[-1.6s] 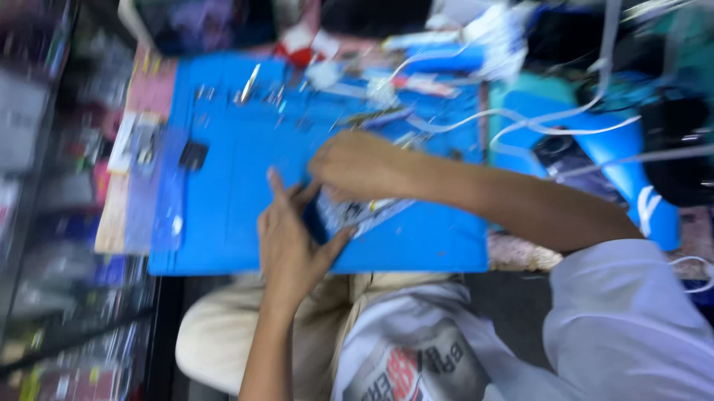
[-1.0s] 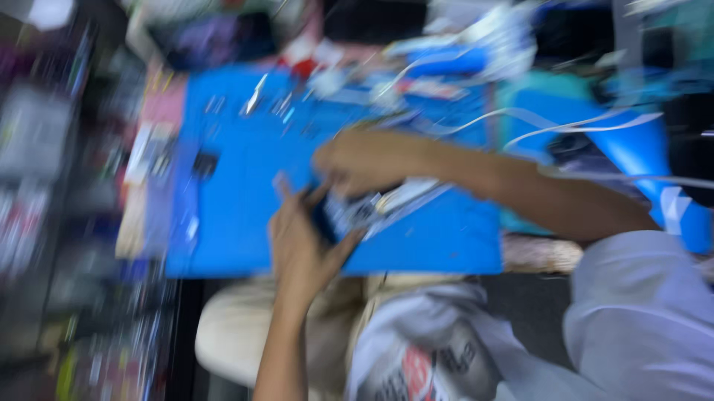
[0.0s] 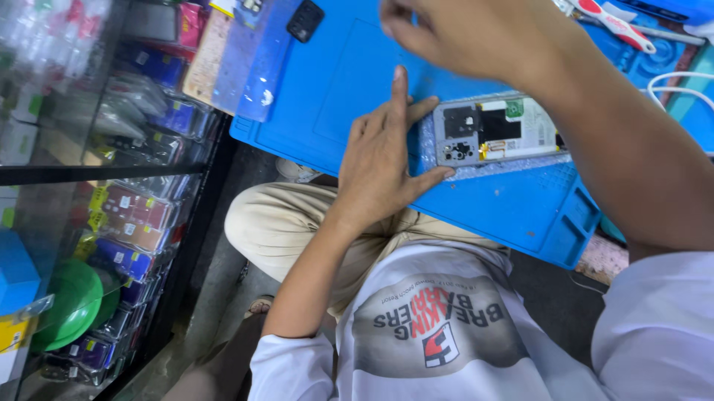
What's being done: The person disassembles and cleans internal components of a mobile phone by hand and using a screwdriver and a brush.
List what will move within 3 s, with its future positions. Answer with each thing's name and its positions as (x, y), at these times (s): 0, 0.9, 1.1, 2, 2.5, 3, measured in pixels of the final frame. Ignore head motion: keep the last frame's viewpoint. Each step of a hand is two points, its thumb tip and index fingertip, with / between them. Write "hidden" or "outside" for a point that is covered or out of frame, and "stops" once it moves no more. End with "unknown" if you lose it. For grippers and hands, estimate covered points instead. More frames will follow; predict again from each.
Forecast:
opened smartphone: (500, 131) (457, 142) (455, 143) (467, 149) (525, 129) (513, 136)
left hand: (449, 175)/(390, 68) (444, 175)/(394, 71) (444, 173)/(397, 72) (446, 173)/(402, 73) (450, 169)/(412, 67) (445, 175)/(416, 79)
right hand: (407, 49)/(414, 34) (473, 146)/(466, 135) (468, 140)/(461, 130) (476, 131)/(483, 114) (508, 47)/(523, 22) unknown

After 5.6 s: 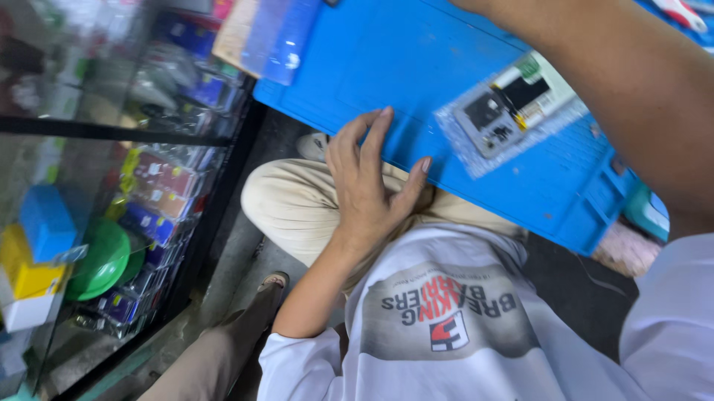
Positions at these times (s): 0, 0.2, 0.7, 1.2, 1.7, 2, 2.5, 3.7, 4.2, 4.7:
opened smartphone: (517, 104) (517, 104) (556, 88) (546, 94) (539, 94) (544, 93) (534, 91) (532, 95) (528, 96) (549, 88)
gold metal tweezers: hidden hidden (567, 115) (545, 115) (555, 118) (521, 125) (531, 125) (520, 122) (499, 134) (527, 119)
left hand: (428, 164)/(387, 112) (475, 171)/(444, 107) (474, 155)/(454, 66) (474, 155)/(455, 68) (471, 153)/(451, 65) (472, 153)/(455, 66) (474, 153)/(455, 64) (472, 153)/(458, 64) (472, 153)/(461, 67) (473, 155)/(461, 75)

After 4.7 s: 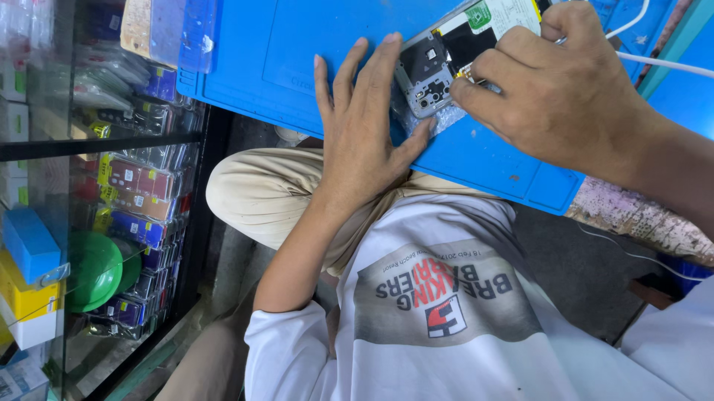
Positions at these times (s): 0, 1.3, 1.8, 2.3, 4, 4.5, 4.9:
opened smartphone: (466, 47) (502, 49) (465, 67) stops
gold metal tweezers: (477, 81) (494, 55) hidden hidden hidden hidden hidden
left hand: (430, 127)/(397, 40) (425, 100)/(435, 72) outside (332, 50)/outside (395, 127)/(349, 61) (243, 171)/(188, 161) (187, 194)/(185, 190)
right hand: (476, 96)/(464, 86) (523, 60)/(530, 53) unknown

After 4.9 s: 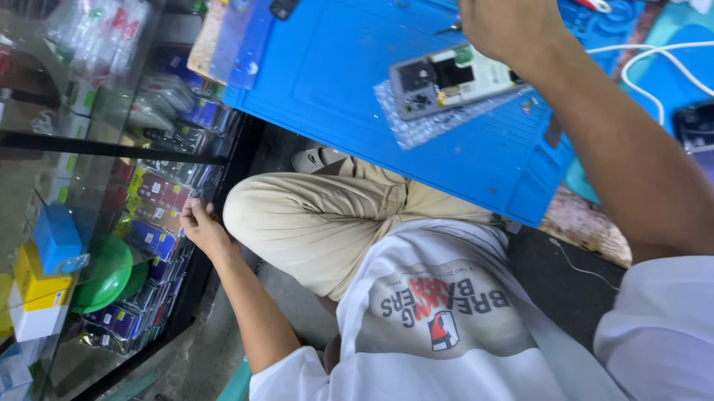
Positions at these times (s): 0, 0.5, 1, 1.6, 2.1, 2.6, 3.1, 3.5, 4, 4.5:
opened smartphone: (457, 80) (457, 80) (457, 80) (457, 80) (510, 62) (498, 84) (499, 87) (510, 87) (508, 109) (508, 109)
left hand: (212, 190)/(210, 188) (293, 215)/(299, 210) (305, 218)/(317, 212) (258, 223)/(268, 216) (454, 146)/(434, 77) (468, 135)/(439, 79) (471, 145)/(446, 87) (456, 139)/(450, 86) outside (442, 13)/outside

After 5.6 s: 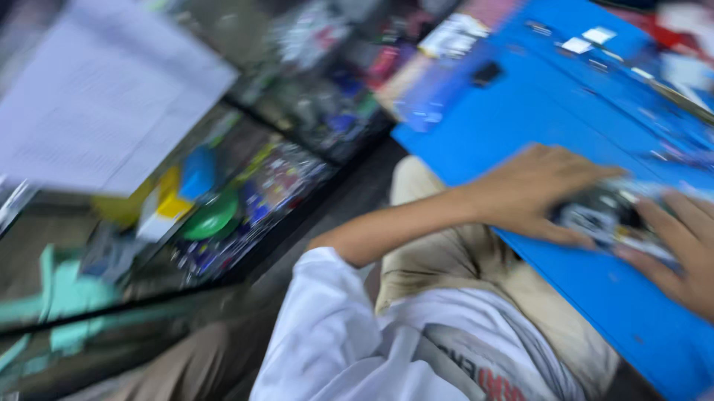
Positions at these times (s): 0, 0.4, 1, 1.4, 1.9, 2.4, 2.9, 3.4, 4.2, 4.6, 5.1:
opened smartphone: (619, 221) (621, 188) (685, 169) (701, 191) outside outside outside outside outside outside outside
bubble wrap pouch: (641, 195) (641, 195) (610, 199) (653, 219) stops
left hand: (579, 252)/(618, 172) (556, 224)/(596, 142) (569, 207)/(609, 126) outside outside outside (638, 48)/(650, 50) (691, 45)/(698, 49) outside outside outside
right hand: (602, 238)/(625, 187) (621, 191)/(633, 161) (701, 172)/(706, 138) outside/(692, 161) outside/(700, 164) outside outside outside outside outside outside

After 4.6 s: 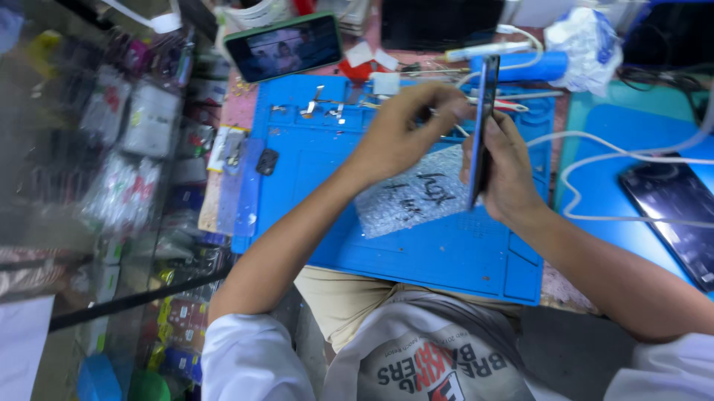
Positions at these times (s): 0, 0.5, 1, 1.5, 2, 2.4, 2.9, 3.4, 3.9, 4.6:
opened smartphone: (482, 131) (453, 155) (459, 151) (450, 160) (453, 162) (451, 165) (441, 170) (443, 171) (441, 181) (439, 178)
left hand: (457, 115)/(459, 100) outside unknown
right hand: (494, 123)/(473, 119) (461, 140)/(437, 138) (464, 137)/(443, 138) (455, 149)/(438, 150) (455, 154)/(447, 150) (441, 176)/(457, 151) (428, 185)/(451, 157) (431, 183)/(453, 157) (434, 183)/(442, 148) (429, 191)/(452, 131)

